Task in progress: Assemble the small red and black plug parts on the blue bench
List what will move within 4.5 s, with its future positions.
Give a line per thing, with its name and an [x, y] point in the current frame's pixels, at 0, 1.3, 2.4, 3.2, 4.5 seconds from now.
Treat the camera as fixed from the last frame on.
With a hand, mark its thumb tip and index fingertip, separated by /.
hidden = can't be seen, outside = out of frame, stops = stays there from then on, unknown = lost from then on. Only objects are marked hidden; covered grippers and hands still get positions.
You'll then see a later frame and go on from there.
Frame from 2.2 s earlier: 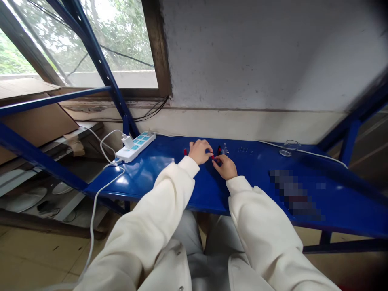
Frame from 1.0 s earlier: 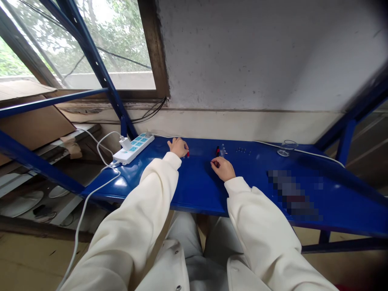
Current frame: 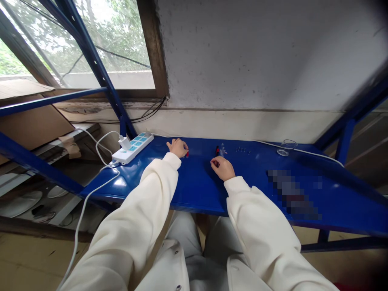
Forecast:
black plug: [218, 148] [218, 148] [207, 154] [212, 156] [207, 148]
clear plastic plug sleeve: hidden [223, 156] [217, 159] [216, 159] [207, 153]
left hand: [188, 151]/[188, 150] [215, 158]/[219, 153] [208, 156]/[209, 155] [212, 158]/[214, 150] [208, 146]/[207, 147]
right hand: [213, 163]/[211, 164] [222, 159]/[224, 159] [216, 160]/[217, 162] [216, 161]/[217, 162] [213, 160]/[214, 156]

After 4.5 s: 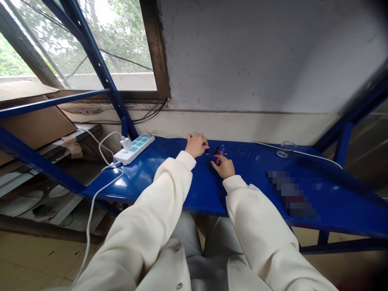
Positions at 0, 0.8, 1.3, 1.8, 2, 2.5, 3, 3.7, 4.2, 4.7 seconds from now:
black plug: [207, 149] [192, 153] stops
red plug: [218, 151] [218, 151] [218, 151] [218, 151] [218, 151] [218, 151] [218, 151] [218, 151] [214, 154] [211, 156]
clear plastic plug sleeve: [207, 154] [192, 157] stops
left hand: [208, 147]/[207, 148] [192, 151]/[192, 151] [192, 151]/[192, 151] [193, 150]/[192, 151] [193, 151]/[192, 151] [193, 151]/[192, 151] [194, 151]/[193, 150] [215, 161]/[217, 148] [218, 155]/[220, 151] [211, 156]/[211, 156]
right hand: [213, 161]/[214, 157] [213, 162]/[213, 162] [213, 162]/[213, 162] [213, 162]/[213, 162] [213, 162]/[213, 162] [213, 162]/[213, 162] [220, 160]/[220, 161] [225, 161]/[224, 161] [223, 161]/[222, 160] [222, 157]/[224, 157]

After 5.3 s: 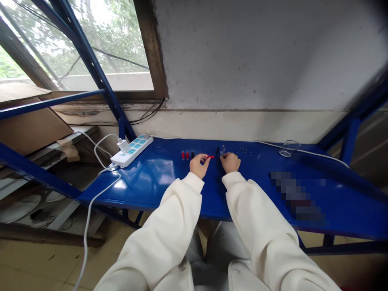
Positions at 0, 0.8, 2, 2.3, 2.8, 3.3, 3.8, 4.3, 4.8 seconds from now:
red plug: [210, 158] [210, 156] [206, 149] [199, 154] stops
clear plastic plug sleeve: [222, 156] [216, 159] [207, 153] [199, 157] stops
left hand: [209, 158]/[208, 157] [208, 157]/[209, 153] [206, 145]/[205, 145] [199, 151]/[199, 151] [198, 152]/[198, 153] [198, 153]/[198, 153] [198, 152]/[198, 152] stops
right hand: [223, 156]/[224, 157] [217, 162]/[218, 164] [216, 161]/[215, 160] [216, 162]/[215, 161] [216, 162]/[215, 161] [216, 162]/[215, 161] [217, 162]/[216, 162] stops

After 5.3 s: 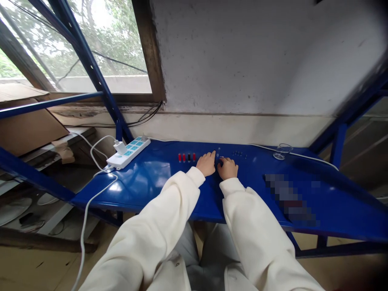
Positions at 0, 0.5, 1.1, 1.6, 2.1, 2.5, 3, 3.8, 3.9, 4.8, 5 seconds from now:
black plug: hidden hidden hidden [207, 163] [204, 161] [203, 160] [205, 159] [212, 159] [213, 159] [214, 156] [214, 156]
clear plastic plug sleeve: [219, 150] [219, 150] [219, 150] [219, 150] [219, 150] [217, 153] [214, 156] [216, 159] [216, 159] hidden hidden
left hand: [214, 163]/[216, 152] [214, 159]/[216, 151] [214, 159]/[214, 159] [207, 164]/[206, 162] [205, 162]/[204, 161] [203, 160]/[202, 159] [203, 160]/[201, 159] [212, 169]/[210, 153] [210, 164]/[210, 153] [215, 154]/[215, 153] [214, 155]/[214, 154]
right hand: [220, 164]/[220, 159] [221, 164]/[221, 159] [219, 163]/[218, 158] [214, 160]/[215, 156] [216, 157]/[216, 154] [223, 152]/[222, 151] [220, 152]/[220, 155] [218, 152]/[220, 156] [217, 153]/[219, 156] stops

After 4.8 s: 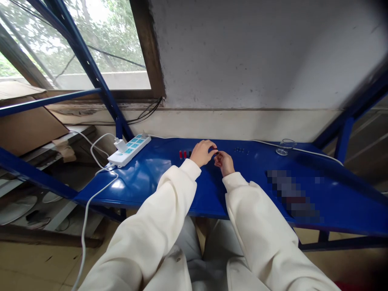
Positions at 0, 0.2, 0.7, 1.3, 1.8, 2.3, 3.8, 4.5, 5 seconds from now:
black plug: [215, 153] [215, 153] [212, 150] [201, 154] stops
clear plastic plug sleeve: hidden hidden [215, 153] [201, 157] stops
left hand: [216, 151]/[216, 149] [214, 152]/[214, 151] [212, 148]/[211, 147] [200, 150]/[200, 151] [200, 151]/[201, 151] [200, 151]/[201, 150] [191, 154]/[194, 162] stops
right hand: [219, 151]/[217, 154] [220, 150]/[218, 153] [218, 154]/[214, 155] [220, 155]/[214, 155] [220, 155]/[213, 155] [220, 155]/[213, 155] [215, 157]/[214, 161] [202, 160]/[205, 157] [200, 158]/[202, 157]

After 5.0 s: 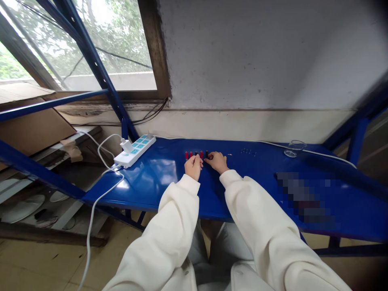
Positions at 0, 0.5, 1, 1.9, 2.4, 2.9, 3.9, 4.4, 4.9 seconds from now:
black plug: [207, 154] [217, 151] [214, 158] stops
clear plastic plug sleeve: [207, 158] hidden hidden [219, 158] stops
left hand: [198, 154]/[202, 163] [208, 150]/[209, 151] [215, 160]/[214, 153] [213, 159]/[210, 156] [211, 159]/[211, 159] [211, 159]/[210, 157] [209, 156]/[208, 164] [206, 154]/[207, 166] [210, 157]/[210, 161]
right hand: [205, 160]/[208, 158] [217, 154]/[218, 155] [218, 160]/[218, 159] [224, 154]/[221, 163] [223, 154]/[221, 163] unknown

